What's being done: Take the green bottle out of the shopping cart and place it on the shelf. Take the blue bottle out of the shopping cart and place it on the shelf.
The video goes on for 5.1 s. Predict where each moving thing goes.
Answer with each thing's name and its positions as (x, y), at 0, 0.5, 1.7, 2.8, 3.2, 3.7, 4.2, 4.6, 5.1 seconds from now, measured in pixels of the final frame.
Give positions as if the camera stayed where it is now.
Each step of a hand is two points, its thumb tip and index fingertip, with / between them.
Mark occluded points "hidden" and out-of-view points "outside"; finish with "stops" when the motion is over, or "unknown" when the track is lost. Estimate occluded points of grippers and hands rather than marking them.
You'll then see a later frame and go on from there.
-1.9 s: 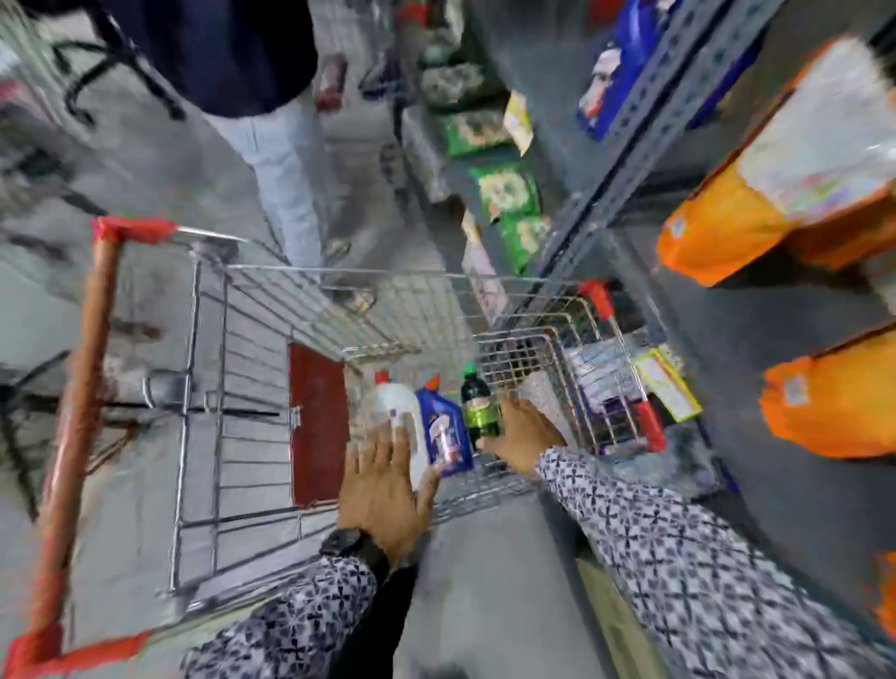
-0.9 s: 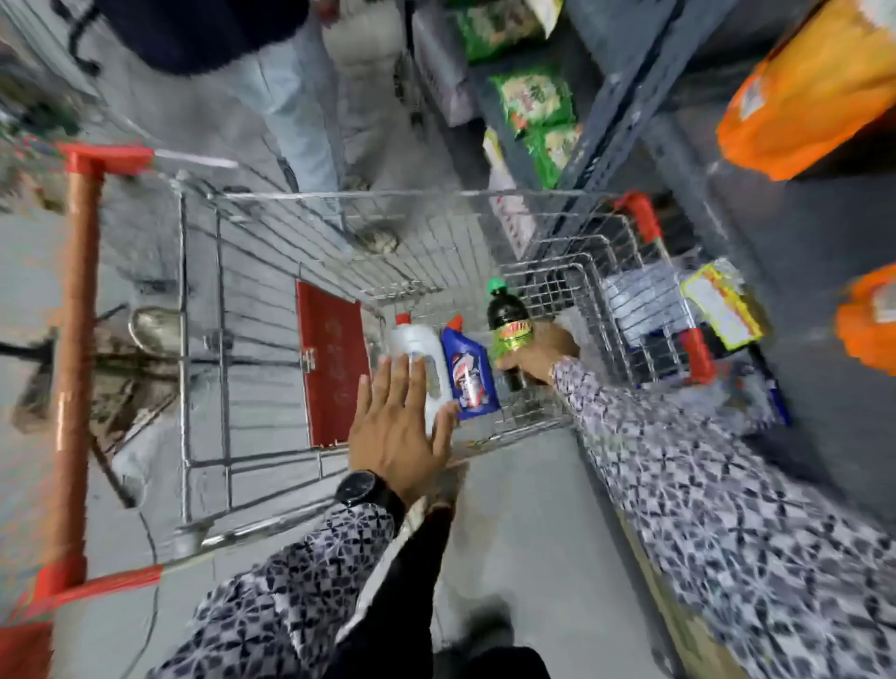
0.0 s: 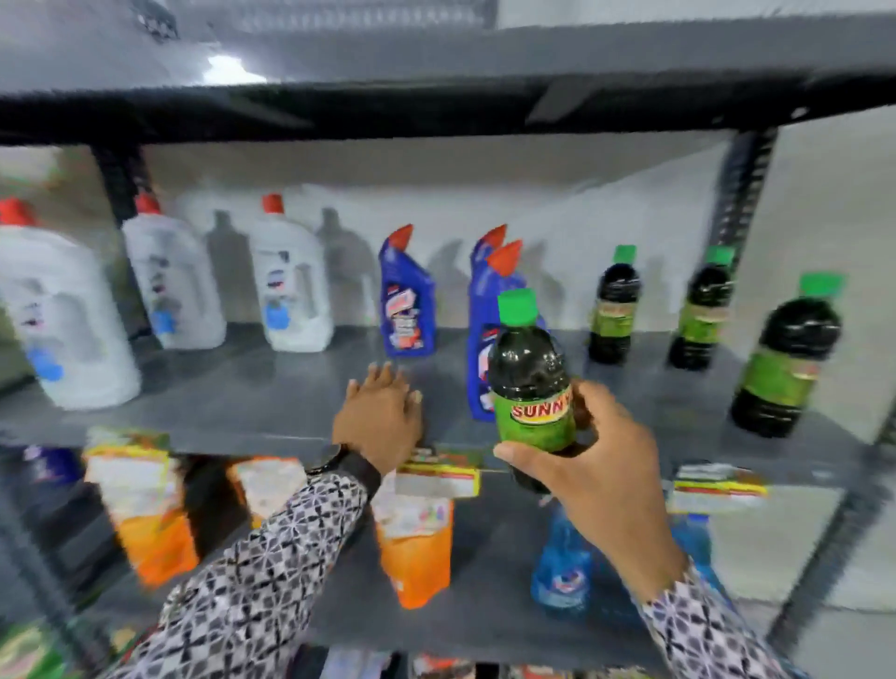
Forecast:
dark Sunny bottle with green cap and label: (532, 395) (629, 344) hidden hidden hidden (615, 343) stops
blue Harpic bottle: outside outside outside outside outside (401, 480) (536, 455) (418, 359) (424, 333)
left hand: (415, 397)/(406, 376) (419, 410)/(414, 387) outside outside outside (363, 560)/(369, 503) (538, 510)/(538, 455) (379, 391)/(385, 351) (371, 355)/(373, 324)
right hand: (495, 455)/(536, 395) (597, 379)/(640, 343) outside outside outside (416, 548)/(420, 492) (603, 523)/(610, 471) (417, 394)/(433, 367) (396, 372)/(418, 335)

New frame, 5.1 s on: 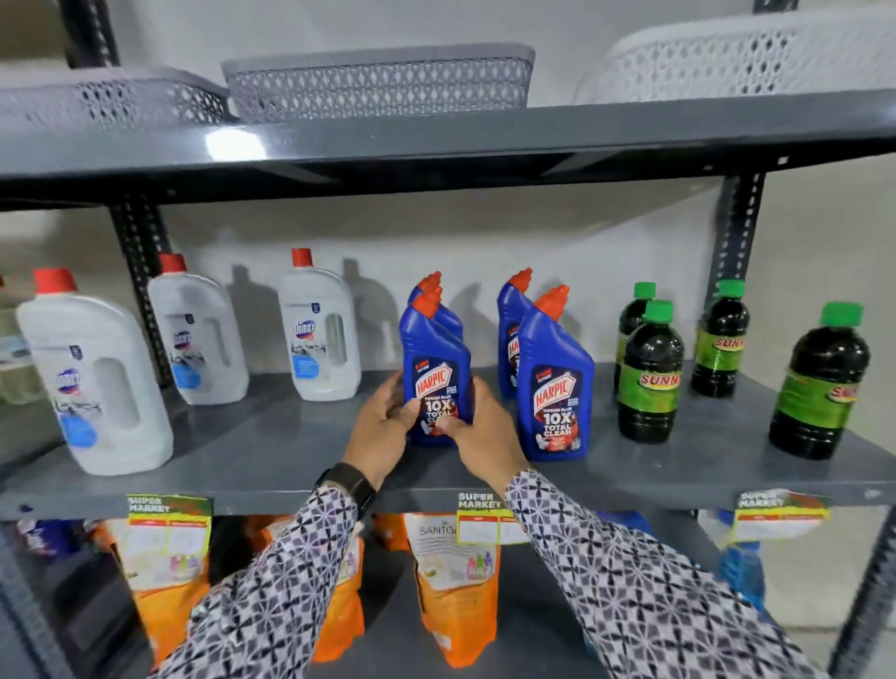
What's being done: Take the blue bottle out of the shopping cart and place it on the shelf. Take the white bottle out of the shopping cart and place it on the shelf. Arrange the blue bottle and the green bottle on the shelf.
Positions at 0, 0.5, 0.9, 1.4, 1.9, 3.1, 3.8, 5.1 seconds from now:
blue Harpic bottle: (435, 375) (522, 372) stops
white Domex bottle with red cap: outside outside outside outside outside (472, 436) (303, 372) (265, 378)
left hand: (416, 404)/(413, 373) outside outside outside outside (408, 439)/(439, 419) (272, 398)/(282, 374) (210, 428)/(186, 390)
right hand: (441, 420)/(458, 381) outside/(271, 632) outside outside outside (533, 446)/(525, 410) (333, 435)/(332, 380) (409, 431)/(406, 390)

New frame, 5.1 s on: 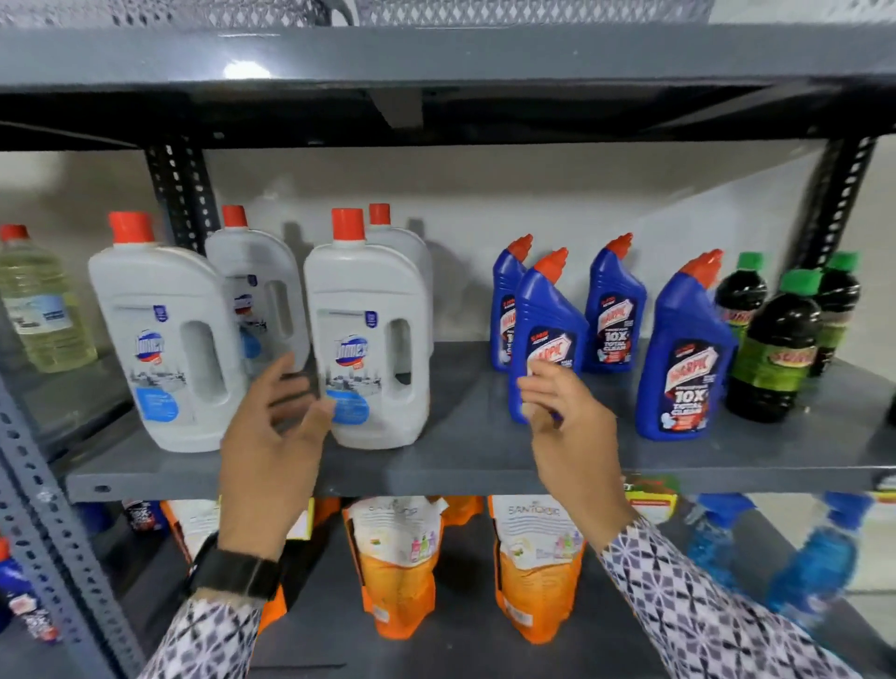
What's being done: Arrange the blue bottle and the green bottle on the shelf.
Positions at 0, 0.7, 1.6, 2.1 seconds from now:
blue Harpic bottle: (546, 343) (556, 361) stops
left hand: (328, 401)/(296, 357) (542, 417)/(535, 373) (524, 429)/(514, 387) (816, 372)/(770, 330)
right hand: (533, 407)/(531, 362) (577, 416)/(582, 374) (687, 445)/(684, 390) (778, 415)/(774, 349)

